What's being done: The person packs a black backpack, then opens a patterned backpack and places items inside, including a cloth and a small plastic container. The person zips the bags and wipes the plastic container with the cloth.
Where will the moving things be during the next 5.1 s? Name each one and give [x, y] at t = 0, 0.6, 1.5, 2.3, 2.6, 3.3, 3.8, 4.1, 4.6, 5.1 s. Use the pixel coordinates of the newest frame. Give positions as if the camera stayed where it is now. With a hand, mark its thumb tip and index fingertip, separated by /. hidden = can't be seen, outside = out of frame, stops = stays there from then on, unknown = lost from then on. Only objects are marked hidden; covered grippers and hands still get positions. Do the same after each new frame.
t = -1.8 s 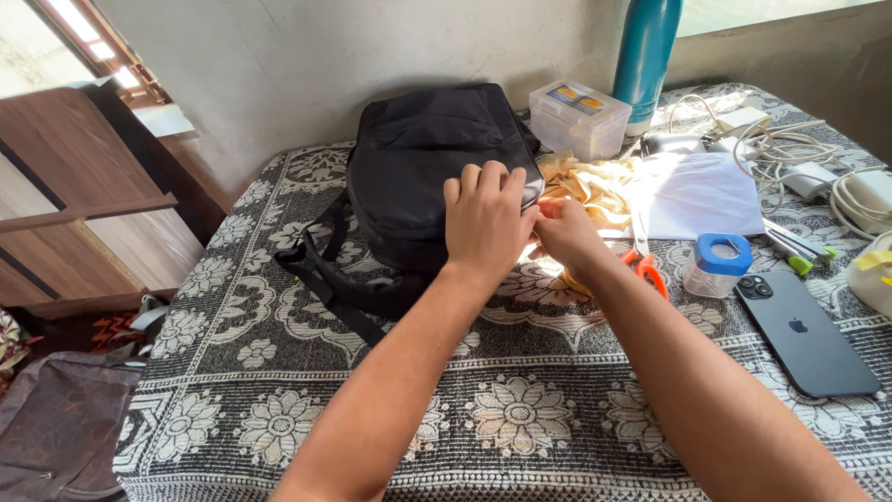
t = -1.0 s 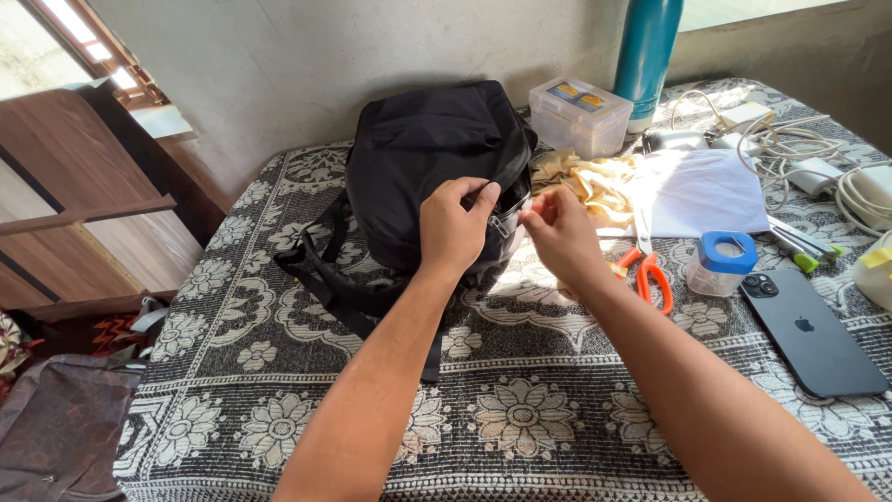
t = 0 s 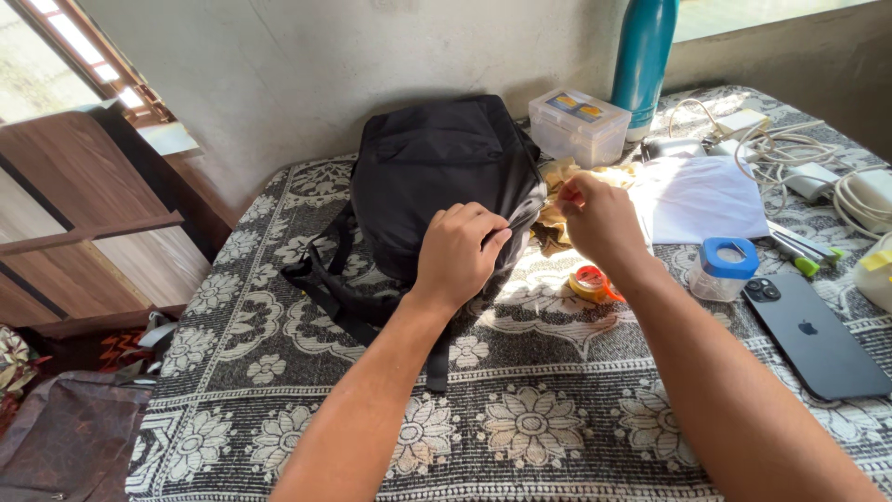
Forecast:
black backpack: [440, 192] [433, 202] [451, 196] [451, 201] [453, 211] [452, 218] [442, 206] [450, 205] [445, 192] [443, 169]
left hand: [509, 231]/[505, 227] [462, 253]/[460, 250] [389, 170]/[389, 152] [397, 133]/[390, 113] [410, 137]/[381, 134] [415, 148]/[376, 128] [409, 207]/[363, 174] [411, 223]/[356, 208] [377, 186]/[398, 209] [359, 147]/[391, 162]
right hand: [560, 200]/[562, 202] [550, 167]/[546, 160] [480, 169]/[494, 145] [489, 134]/[494, 113] [460, 148]/[476, 117] [443, 156]/[468, 119] [458, 204]/[471, 165] [473, 220]/[507, 179] [504, 165]/[513, 173] [526, 137]/[501, 168]

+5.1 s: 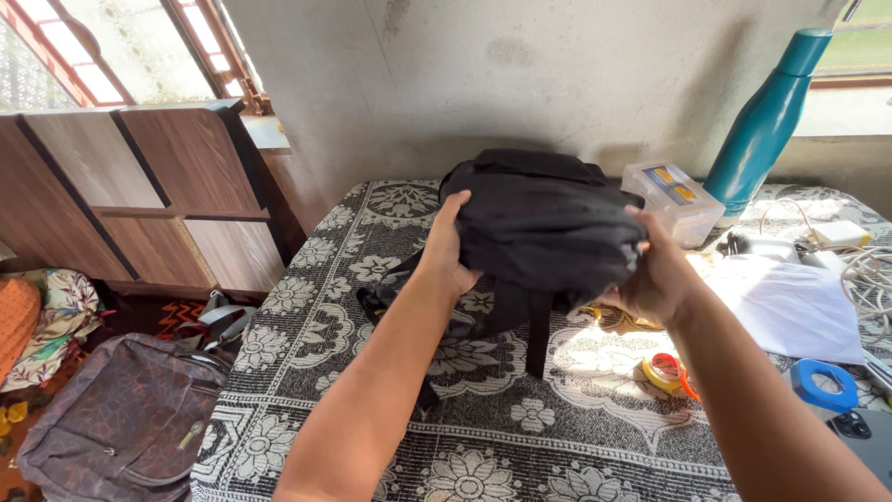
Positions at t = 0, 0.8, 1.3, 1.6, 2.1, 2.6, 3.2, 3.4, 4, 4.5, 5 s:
black backpack: [541, 226] [515, 144] [514, 151] [527, 171] [530, 199] [525, 198] [530, 209] [532, 228] [532, 244] [527, 250] [522, 249]
left hand: [466, 193]/[486, 207] [399, 202]/[379, 203] [565, 271]/[568, 279] [498, 293]/[498, 292] [497, 267]/[481, 246] [592, 320]/[570, 307] [534, 290]/[524, 286] [495, 324]/[493, 290] [469, 243]/[443, 254] [499, 257]/[480, 213] [514, 234]/[497, 207]
right hand: [633, 212]/[598, 235] [604, 118]/[559, 139] [586, 115]/[560, 129] [609, 144]/[580, 153] [616, 156]/[586, 180] [606, 166]/[580, 177] [611, 193]/[592, 211] [609, 231]/[593, 238] [595, 263]/[593, 272] [548, 261]/[558, 211] [560, 229]/[572, 214]

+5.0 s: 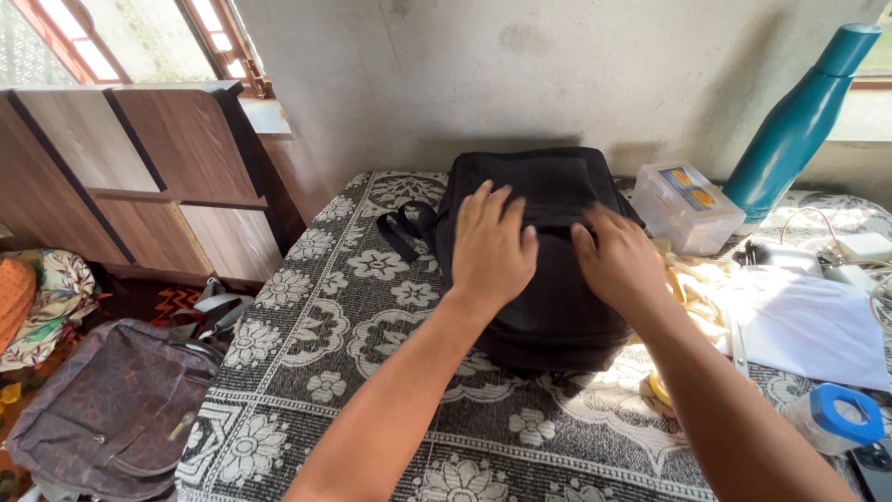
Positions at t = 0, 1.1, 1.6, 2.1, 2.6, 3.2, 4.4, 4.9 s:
black backpack: [538, 251] [545, 274] [543, 264] [543, 270] [547, 268] [541, 269] [462, 228] [423, 223]
left hand: [530, 235]/[513, 206] [470, 185]/[441, 190] [445, 206]/[444, 231] [436, 225]/[443, 224] [444, 226]/[439, 233] [441, 207]/[465, 219] [386, 209]/[404, 223] [357, 203]/[343, 199]
right hand: [580, 232]/[593, 215] [561, 196]/[607, 174] [579, 234]/[619, 231] [587, 231]/[597, 240] [590, 235]/[589, 238] [586, 240]/[594, 235] [502, 212]/[536, 205] [455, 204]/[494, 199]

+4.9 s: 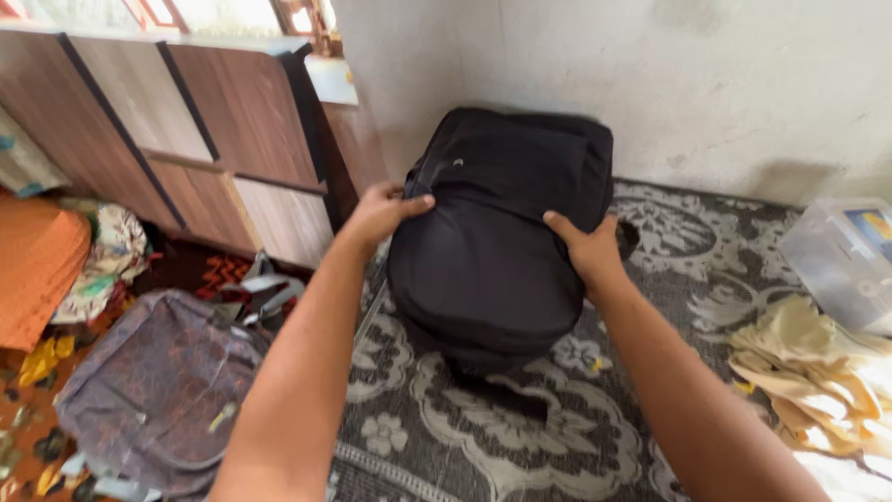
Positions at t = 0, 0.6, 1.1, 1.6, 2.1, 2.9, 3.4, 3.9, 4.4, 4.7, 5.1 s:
cream cloth: [811, 376] [811, 376] [811, 376] [811, 376] [829, 358] [732, 299] [877, 300] [836, 342] [831, 337] [825, 332] [824, 329]
small yellow tape scrap: [598, 365] [598, 365] [598, 365] [607, 270] [616, 174] [555, 208] stops
small yellow tape scrap: hidden hidden hidden hidden hidden [800, 422] [808, 424] [816, 426] [824, 428] hidden hidden
left hand: [430, 200]/[412, 191] [506, 356]/[485, 259] [571, 376]/[573, 353] [593, 365]/[600, 347] [643, 257]/[654, 217] [733, 320]/[710, 285] outside [819, 412]/[814, 302] [782, 419]/[770, 415] [750, 338]/[764, 335] [526, 215]/[537, 173]
right hand: [550, 216]/[593, 212] [509, 288]/[554, 235] [633, 325]/[635, 296] [748, 394]/[751, 365] [803, 401]/[850, 339] [828, 396]/[875, 344] outside [857, 413]/[856, 396] [886, 402]/outside [880, 401]/outside [876, 399]/outside

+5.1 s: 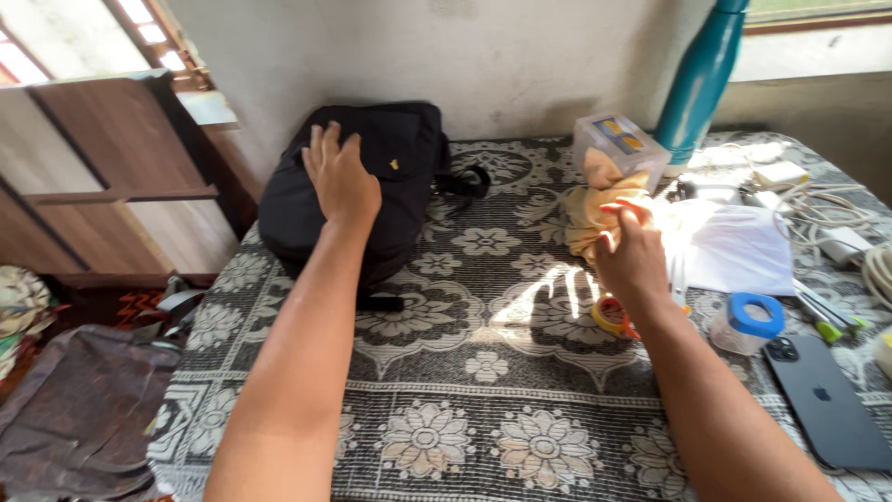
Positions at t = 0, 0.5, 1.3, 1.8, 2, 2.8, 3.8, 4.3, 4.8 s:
purple-brown patterned backpack: [111, 403] [111, 403] [111, 403] [111, 403] [111, 403] [144, 397] [83, 268] [279, 152] [514, 137]
cream cloth: [602, 213] [630, 220] stops
left hand: [355, 167]/[355, 134] [419, 218]/[408, 188] [272, 282]/[244, 246] [141, 369]/[109, 355] [122, 403]/[93, 410] [125, 444]/[131, 453] outside [158, 220]/[144, 156] [448, 177]/[461, 116]
right hand: [601, 236]/[606, 208] [512, 239]/[514, 208] [282, 286]/[292, 241] [154, 373]/[150, 323] [143, 409]/[131, 353] [146, 415]/[142, 358] [236, 225]/[213, 250] [408, 141]/[365, 128] [654, 186]/[686, 129]

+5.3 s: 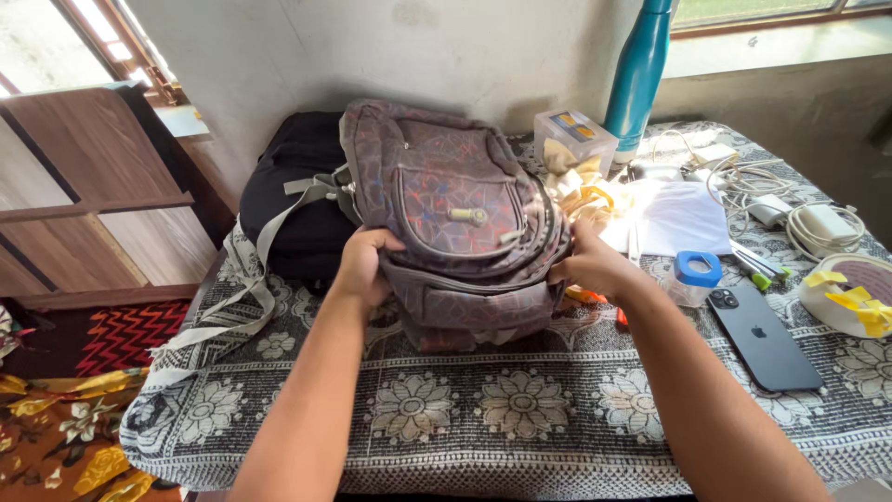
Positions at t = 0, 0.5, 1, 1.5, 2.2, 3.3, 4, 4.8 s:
purple-brown patterned backpack: [453, 220] [450, 232] [448, 238] [455, 245] [453, 249] [458, 267] [469, 286] [468, 282]
left hand: [394, 239]/[411, 220] [388, 236]/[355, 190] [462, 191]/[443, 150] [469, 209]/[449, 172] [470, 203]/[458, 171] [390, 235]/[379, 198] [417, 251]/[417, 216] [417, 257]/[419, 250]
right hand: [552, 274]/[558, 235] [533, 231]/[543, 193] [484, 226]/[503, 189] [492, 244]/[512, 197] [491, 243]/[514, 199] [507, 250]/[518, 229] [483, 250]/[502, 192] [439, 258]/[438, 244]

